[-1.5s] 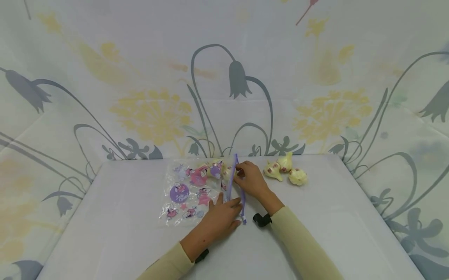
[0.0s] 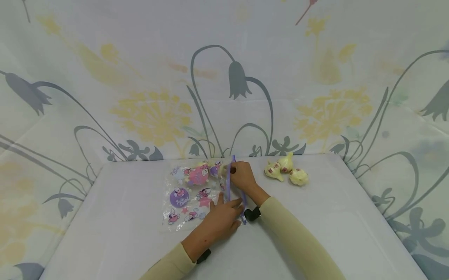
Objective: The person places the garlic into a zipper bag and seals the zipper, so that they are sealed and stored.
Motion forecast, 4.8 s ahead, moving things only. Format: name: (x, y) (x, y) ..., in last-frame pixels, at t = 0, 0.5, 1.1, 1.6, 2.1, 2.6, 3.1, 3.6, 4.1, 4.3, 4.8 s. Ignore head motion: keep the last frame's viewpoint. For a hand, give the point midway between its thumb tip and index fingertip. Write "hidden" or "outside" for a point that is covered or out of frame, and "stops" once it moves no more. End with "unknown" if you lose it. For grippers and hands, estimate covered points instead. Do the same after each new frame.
garlic bulb: (299, 178) (299, 178) (299, 178) (299, 178) (299, 178) (299, 177) (302, 174) (306, 170) (299, 170) (295, 169) (284, 170)
right hand: (232, 173) (235, 176) (246, 177) (273, 169) (294, 167) (296, 174) (300, 172) (304, 168) (298, 167) (295, 168) (283, 171)

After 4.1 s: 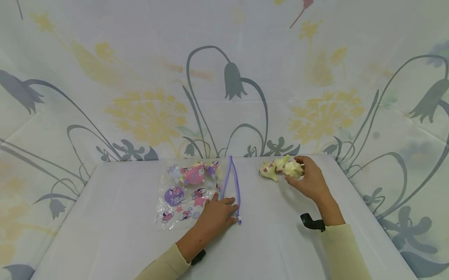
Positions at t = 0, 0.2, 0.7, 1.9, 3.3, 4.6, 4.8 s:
garlic bulb: (293, 170) (290, 169) (279, 170) (257, 180) (237, 185) (223, 176) (221, 174)
right hand: (292, 167) (290, 168) (278, 171) (256, 180) (241, 182) (231, 177) (229, 177)

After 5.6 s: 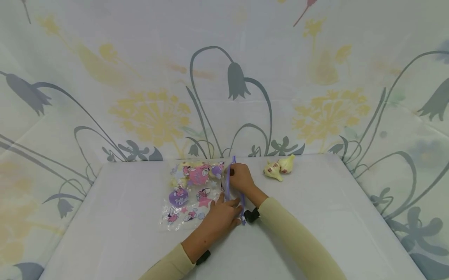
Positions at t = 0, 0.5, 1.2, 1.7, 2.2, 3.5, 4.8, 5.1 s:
garlic bulb: (273, 171) (273, 171) (273, 171) (273, 171) (272, 170) (266, 172) (252, 177) (248, 179)
right hand: (233, 175) (234, 177) (251, 169) (269, 161) (271, 163) (264, 170) (250, 176) (247, 177)

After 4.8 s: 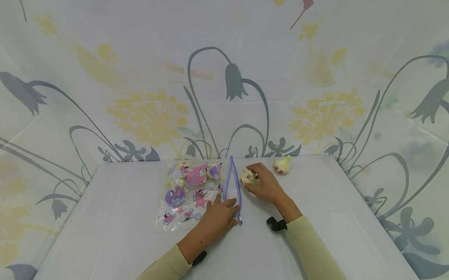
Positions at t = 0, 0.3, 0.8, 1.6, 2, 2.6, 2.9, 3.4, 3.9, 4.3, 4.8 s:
garlic bulb: (249, 177) (245, 180) (240, 183) (237, 181) (232, 180) (225, 177) (220, 173) (214, 173) stops
right hand: (247, 176) (244, 178) (240, 180) (239, 180) (236, 179) (229, 177) (226, 175) (225, 176) (231, 176) (245, 171) (262, 164)

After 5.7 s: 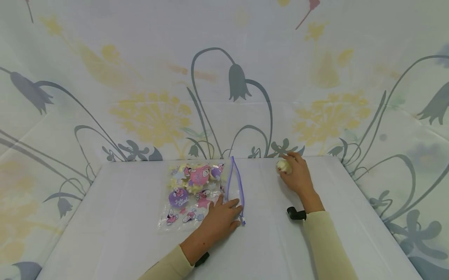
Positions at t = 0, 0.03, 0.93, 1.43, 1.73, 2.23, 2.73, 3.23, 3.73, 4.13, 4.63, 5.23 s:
garlic bulb: (284, 166) (284, 166) (285, 170) (282, 171) (277, 170) (270, 172) (263, 175) (255, 178) (247, 180) (242, 181) (238, 182) (234, 182)
right hand: (284, 163) (284, 164) (286, 168) (281, 167) (275, 169) (268, 171) (261, 173) (254, 175) (246, 177) (243, 179) (241, 179) (236, 180)

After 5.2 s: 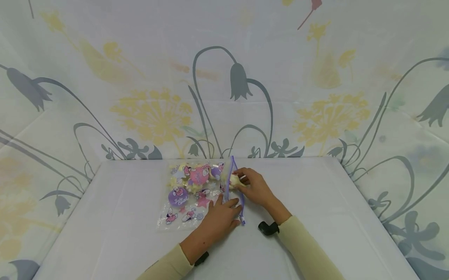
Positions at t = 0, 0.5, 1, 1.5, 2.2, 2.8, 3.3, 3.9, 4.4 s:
garlic bulb: (234, 181) (230, 179) (225, 174) (225, 173) (222, 176) (219, 180) (212, 184) stops
right hand: (236, 179) (235, 180) (232, 177) (230, 176) (229, 180) (228, 183) (229, 185) (228, 188) (243, 186)

